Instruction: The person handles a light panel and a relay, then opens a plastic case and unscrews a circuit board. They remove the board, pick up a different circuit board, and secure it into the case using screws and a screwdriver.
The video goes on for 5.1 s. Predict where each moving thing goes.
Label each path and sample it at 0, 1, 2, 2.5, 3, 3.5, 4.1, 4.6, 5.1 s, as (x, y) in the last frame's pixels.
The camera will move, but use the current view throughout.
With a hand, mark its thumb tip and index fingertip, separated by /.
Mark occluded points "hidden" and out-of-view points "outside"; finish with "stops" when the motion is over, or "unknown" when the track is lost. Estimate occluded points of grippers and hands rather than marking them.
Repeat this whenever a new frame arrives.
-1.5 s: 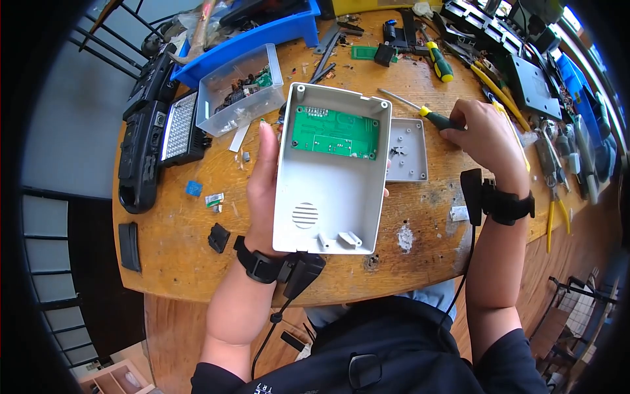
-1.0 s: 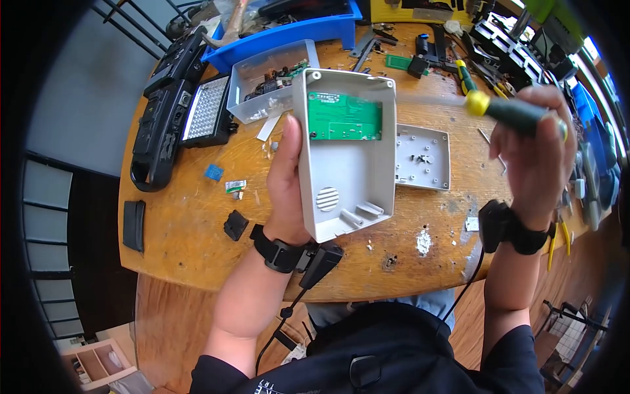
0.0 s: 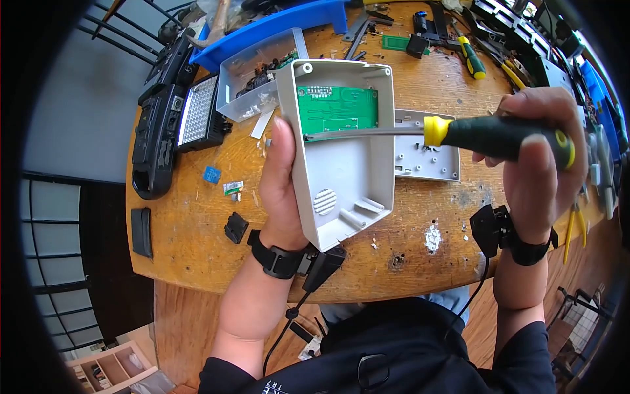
light grey plastic case with three square holes: (338, 155) (329, 152) (337, 162) (370, 178) (382, 197) (370, 186) (343, 166) (374, 176) (356, 166)
green circuit board with three buttons: (338, 111) (336, 114) (340, 118) (376, 133) (398, 144) (380, 144) (351, 123) (378, 137) (449, 87)
green and yellow long screwdriver: (448, 133) (482, 170) (461, 83) (464, 95) stops
small black screw: (308, 138) (374, 124) (295, 136) (342, 151) (393, 172) (414, 144) (429, 123) hidden hidden
left hand: (249, 124)/(335, 97) (238, 131)/(323, 95) (258, 118)/(339, 100) (259, 143)/(379, 123) (344, 188)/(388, 114) (309, 130)/(382, 120) (263, 114)/(362, 104) (332, 142)/(364, 91) (270, 125)/(367, 94)
right hand: (539, 147)/(513, 86) (510, 292)/(557, 78) (479, 93)/(490, 94) (450, 123)/(457, 98) (399, 183)/(408, 167) (427, 153)/(435, 139) (442, 117)/(443, 111) (399, 164)/(401, 113) (442, 147)/(437, 83)

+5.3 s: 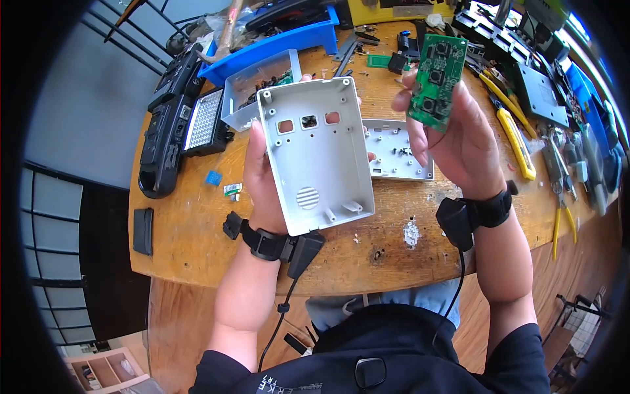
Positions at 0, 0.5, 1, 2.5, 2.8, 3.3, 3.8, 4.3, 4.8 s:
light grey plastic case with three square holes: (316, 156) (267, 139) (293, 150) (287, 155) stops
green circuit board with three buttons: (437, 81) (459, 100) (461, 137) (391, 182) (395, 186) (404, 190) (393, 187) (392, 194) (395, 194)
left hand: (240, 118)/(315, 83) (236, 110)/(268, 95) (272, 123)/(267, 107) (367, 225)/(351, 168) (368, 226)/(360, 173) (366, 222)/(363, 182) (371, 241)/(355, 158) (372, 257)/(353, 170) (377, 254)/(375, 178)
right hand: (458, 82)/(405, 73) (494, 107)/(413, 93) (496, 162)/(429, 105) (427, 210)/(421, 146) (426, 199)/(428, 151) (427, 200)/(428, 160) (430, 213)/(418, 143) (436, 229)/(413, 148) (439, 228)/(414, 148)

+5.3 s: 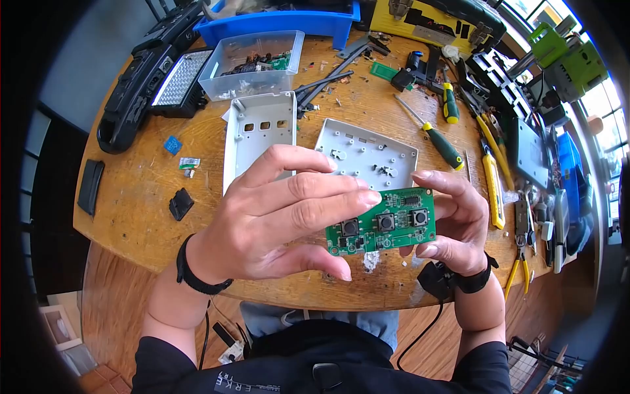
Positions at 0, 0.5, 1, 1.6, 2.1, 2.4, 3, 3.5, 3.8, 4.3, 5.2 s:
green circuit board with three buttons: (381, 221) (380, 221) (374, 215) (370, 222) (373, 230) (377, 232) (378, 232) (375, 241) (371, 245) (375, 235) (368, 236)
left hand: (346, 285)/(365, 200) (348, 284)/(361, 192) (348, 256)/(354, 181) (332, 234)/(346, 205) (337, 238)/(346, 215) (338, 240)/(350, 223) (342, 242)/(344, 227) (350, 259)/(345, 235) (350, 263)/(343, 243) (348, 252)/(335, 231) (328, 227)/(359, 213)
right hand: (416, 267)/(410, 176) (416, 268)/(411, 176) (404, 257)/(410, 180) (393, 246)/(395, 202) (392, 242)/(391, 222) (382, 252)/(380, 214) (379, 247)/(381, 220) (379, 250)/(376, 229) (376, 253)/(371, 230) (384, 250)/(378, 226) (394, 252)/(393, 206)

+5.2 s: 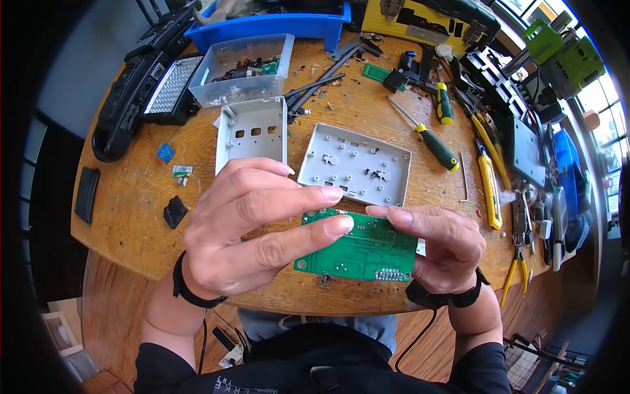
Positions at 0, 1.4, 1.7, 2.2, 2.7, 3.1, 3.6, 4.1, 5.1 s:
green circuit board with three buttons: (357, 245) (355, 239) (356, 239) (356, 238) (356, 240) (353, 250) (354, 252) (355, 257) (356, 266)
left hand: (317, 237)/(346, 223) (316, 226)/(342, 199) (315, 227)/(340, 197) (317, 231)/(342, 192) (320, 235)/(341, 194) (319, 241)/(337, 198) (320, 237)/(310, 223) (313, 236)/(320, 235) (304, 249)/(311, 249)
right hand: (386, 259)/(382, 215) (402, 237)/(387, 210) (404, 238)/(388, 210) (405, 237)/(388, 208) (396, 244)/(388, 210) (377, 292)/(384, 214) (378, 293)/(386, 217) (379, 288)/(385, 219) unknown

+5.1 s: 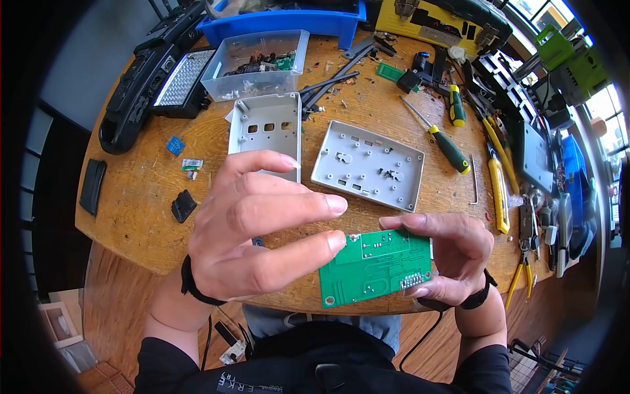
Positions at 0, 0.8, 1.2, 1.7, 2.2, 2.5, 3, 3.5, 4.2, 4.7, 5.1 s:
left hand: (321, 248)/(333, 248) (327, 243)/(338, 241) (323, 243)/(343, 245) (324, 244)/(348, 245) (333, 238)/(340, 234) (335, 241)/(342, 237) (335, 244)/(343, 238) (337, 244)/(341, 237) (341, 244)/(351, 235) (343, 245)/(342, 233) (345, 245)/(347, 232)

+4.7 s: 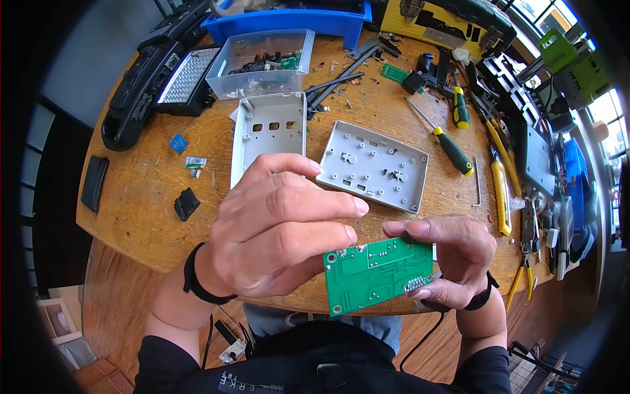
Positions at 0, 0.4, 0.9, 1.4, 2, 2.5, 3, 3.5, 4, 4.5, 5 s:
green circuit board with three buttons: (379, 275) (378, 275) (377, 273) (377, 271) (378, 270) (378, 271) (378, 271) (384, 252) (384, 245) (382, 242) (386, 238)
left hand: (349, 246)/(349, 233) (350, 246)/(354, 233) (349, 245)/(352, 231) (350, 247)/(354, 231) (348, 248)/(352, 239) (349, 245)/(352, 231) (348, 243)/(352, 232) (346, 236)/(358, 227) (343, 232)/(357, 221) (343, 231)/(355, 219) (360, 266)/(336, 240)
right hand: (405, 298)/(402, 230) (405, 297)/(402, 229) (404, 296)/(403, 228) (404, 293)/(403, 226) (406, 305)/(402, 225) (406, 307)/(402, 225) (406, 307)/(402, 225) (408, 286)/(416, 212) (402, 281)/(414, 213) (401, 288)/(415, 211) (403, 261)/(406, 240)

